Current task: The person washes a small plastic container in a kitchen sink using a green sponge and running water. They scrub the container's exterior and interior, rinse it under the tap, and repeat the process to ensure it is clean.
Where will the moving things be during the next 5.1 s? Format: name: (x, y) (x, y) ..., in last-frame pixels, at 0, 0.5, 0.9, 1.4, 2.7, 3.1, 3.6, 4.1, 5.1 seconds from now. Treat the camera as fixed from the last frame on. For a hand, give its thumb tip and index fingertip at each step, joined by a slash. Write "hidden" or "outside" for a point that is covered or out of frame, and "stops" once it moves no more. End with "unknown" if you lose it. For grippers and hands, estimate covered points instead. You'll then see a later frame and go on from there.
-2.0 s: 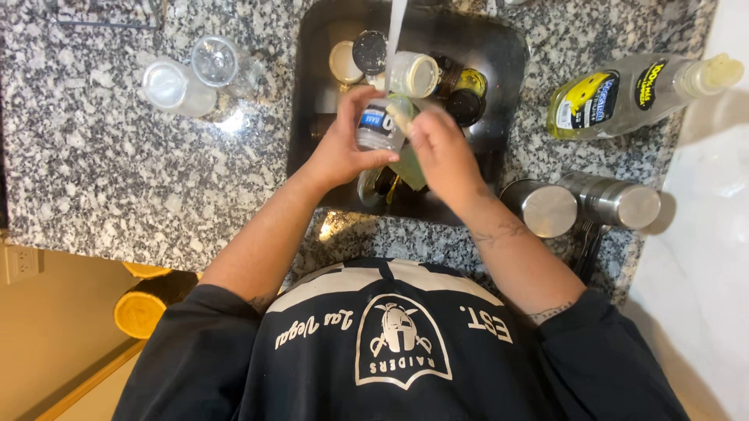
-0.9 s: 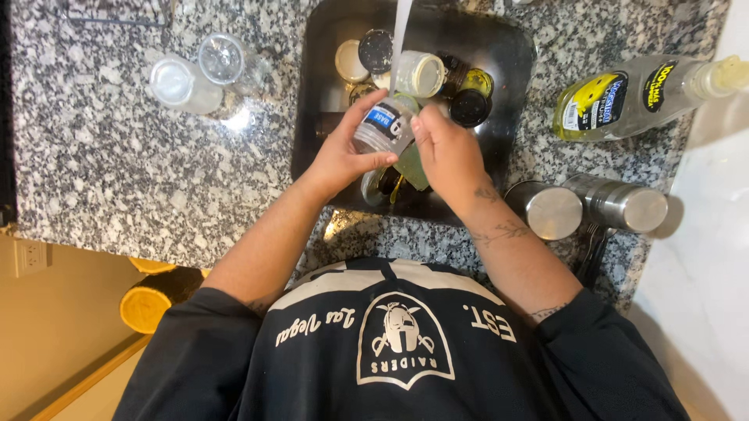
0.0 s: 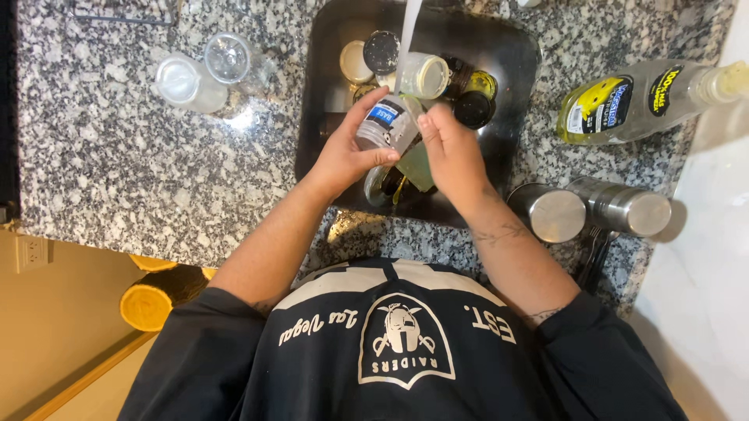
small clear plastic jar: (389, 123) (384, 120) (378, 102) (384, 104) (385, 120) (386, 124) (385, 127) (394, 67) (391, 91)
wooden-handled knife: (421, 119) (407, 123) (394, 108) (401, 120) (406, 132) (402, 133) (415, 127) (451, 121) (436, 104)
left hand: (400, 153)/(379, 85) (398, 143)/(379, 83) (389, 116)/(377, 73) (391, 128)/(383, 78) (393, 148)/(379, 88) (396, 154)/(381, 92) (396, 156)/(381, 94) (414, 104)/(380, 28) (366, 84)/(378, 71)
right hand: (425, 117)/(423, 137) (410, 124)/(415, 141) (400, 102)/(402, 119) (406, 118)/(412, 131) (411, 133)/(414, 138) (407, 136)/(410, 142) (411, 129)/(414, 136) (451, 115)/(449, 122) (440, 106)/(435, 117)

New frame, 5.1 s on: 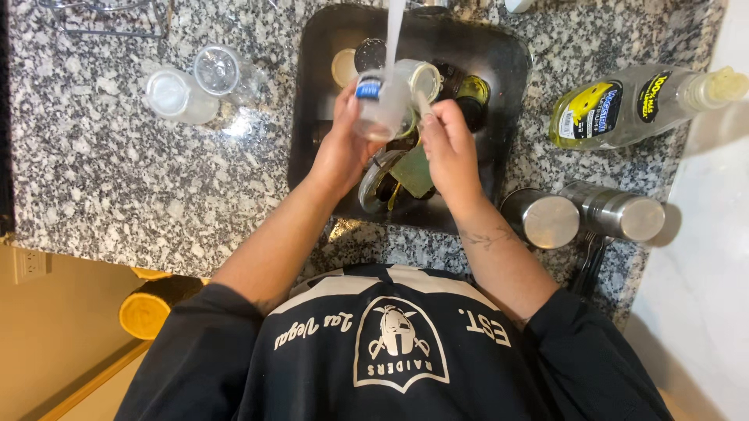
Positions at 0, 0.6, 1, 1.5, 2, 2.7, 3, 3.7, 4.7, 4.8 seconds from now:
small clear plastic jar: (380, 103) (361, 83) (346, 98) (375, 111) (367, 104) (381, 142) (383, 145) (377, 157) stops
wooden-handled knife: (426, 115) (425, 125) (399, 161) (411, 143) (424, 124) (409, 128) (411, 130) (396, 150) (391, 146) (391, 147)
left hand: (355, 97)/(368, 82) (371, 85)/(346, 72) (351, 101)/(331, 88) (384, 131)/(351, 96) (374, 116)/(341, 66) (355, 112)/(390, 114) (362, 117)/(393, 121) (360, 123)/(387, 130) (360, 121)/(378, 124) (360, 121)/(379, 125)
right hand: (430, 117)/(425, 128) (423, 120)/(413, 127) (391, 83)/(399, 72) (384, 106)/(395, 99) (426, 108)/(417, 108) (409, 130)/(411, 143) (410, 133)/(415, 149) (400, 154)/(405, 163) (392, 155)/(403, 156) (394, 155)/(403, 158)

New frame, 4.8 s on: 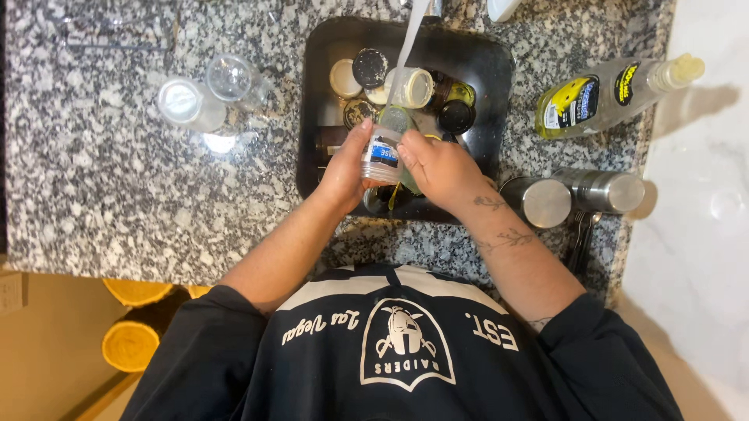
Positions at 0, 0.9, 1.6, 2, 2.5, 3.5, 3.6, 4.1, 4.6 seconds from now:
small clear plastic jar: (384, 153) (367, 153) (370, 155) (370, 157) stops
wooden-handled knife: (399, 145) (378, 173) (377, 173) (375, 171) (381, 167) (388, 168) (373, 168) (382, 167) (383, 168)
left hand: (367, 124)/(381, 128) (379, 182)/(355, 131) (375, 182)/(363, 131) (373, 184)/(361, 133) (375, 193)/(362, 140) (370, 189)/(356, 141) (371, 186)/(357, 140) (368, 188)/(359, 142) (370, 184)/(365, 141)
right hand: (403, 152)/(411, 155) (378, 176)/(381, 180) (374, 180)/(384, 180) (373, 179)/(381, 179) (379, 177)/(386, 178) (382, 173)/(389, 177) (374, 173)/(377, 178) (377, 173)/(380, 174) (381, 171)/(384, 173)

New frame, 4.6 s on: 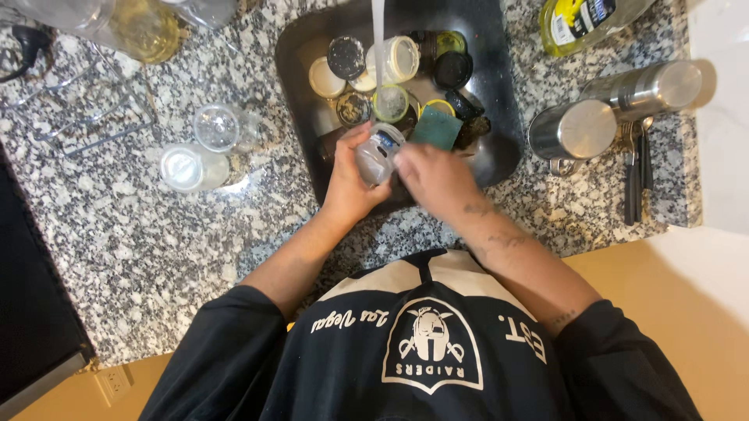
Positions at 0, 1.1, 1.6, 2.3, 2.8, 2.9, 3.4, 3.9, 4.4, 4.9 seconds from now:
small clear plastic jar: (379, 153) (381, 148) (377, 152) (375, 153) (377, 152) (377, 154) (377, 153) (372, 101) (368, 95) (365, 107)
wooden-handled knife: (396, 153) (386, 160) (394, 150) (389, 152) (386, 159) (394, 147) (391, 144) (416, 105) (409, 100) (396, 86)
left hand: (389, 174)/(367, 133) (382, 173)/(370, 131) (376, 177)/(371, 134) (373, 180)/(367, 139) (371, 181)/(368, 142) (370, 182)/(369, 145) (367, 173)/(367, 139) (367, 136)/(366, 80) (351, 129)/(352, 64) (343, 96)/(330, 76)
right hand: (395, 158)/(399, 158) (385, 165)/(401, 166) (392, 160)/(403, 159) (385, 159)/(398, 165) (388, 164)/(395, 158) (394, 155)/(400, 150) (388, 152)/(394, 148) (413, 115)/(425, 129) (406, 109)/(402, 110) (394, 91)/(399, 96)

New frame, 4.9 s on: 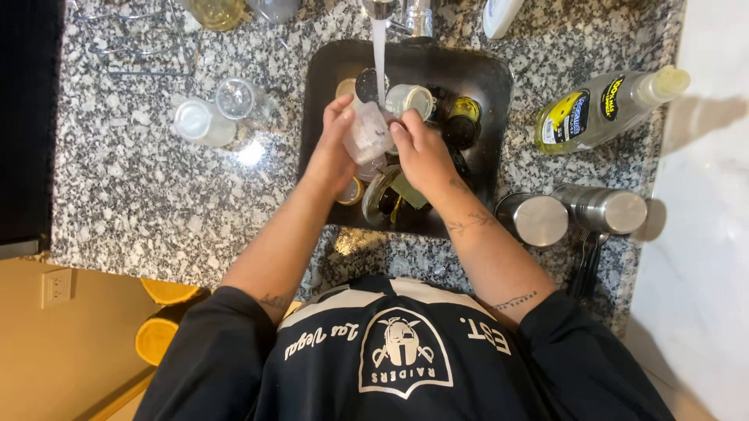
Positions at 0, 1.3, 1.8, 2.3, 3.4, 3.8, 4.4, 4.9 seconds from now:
small clear plastic jar: (367, 131) (371, 129) (367, 126) (355, 106) (377, 118) (388, 139) (383, 149) (379, 150)
wooden-handled knife: (394, 123) (392, 143) (387, 145) (389, 117) (421, 130) (411, 132) (422, 154) (422, 148)
left hand: (350, 114)/(350, 95) (370, 94)/(361, 108) (376, 96)/(358, 97) (332, 85)/(346, 84) (349, 90)/(378, 97) (382, 103)/(392, 114) (368, 113)/(379, 130) (366, 116)/(384, 139)
right hand: (389, 125)/(395, 132) (362, 148)/(390, 141) (371, 154)/(391, 147) (388, 118)/(402, 140) (423, 131)/(418, 124) (372, 162)/(409, 127) (369, 166)/(403, 142) (365, 168)/(398, 142)

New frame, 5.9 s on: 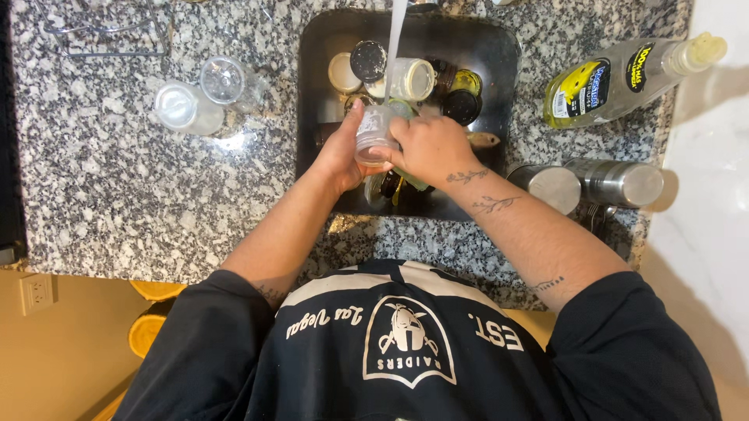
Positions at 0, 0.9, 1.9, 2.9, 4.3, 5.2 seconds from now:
small clear plastic jar: (377, 133) (390, 92) (379, 112) (386, 114) (387, 113) (392, 114)
wooden-handled knife: (427, 132) (433, 94) (397, 124) (408, 97) stops
left hand: (360, 101)/(383, 123) (373, 60)/(395, 65) (367, 77)/(387, 97) (373, 74)/(385, 92) (369, 76)/(382, 94) (372, 74)/(389, 93)
right hand: (372, 150)/(402, 136) (436, 98)/(443, 107) (396, 125)/(405, 135) (401, 113)/(414, 120) (402, 117)/(409, 109) (407, 115)/(412, 107)

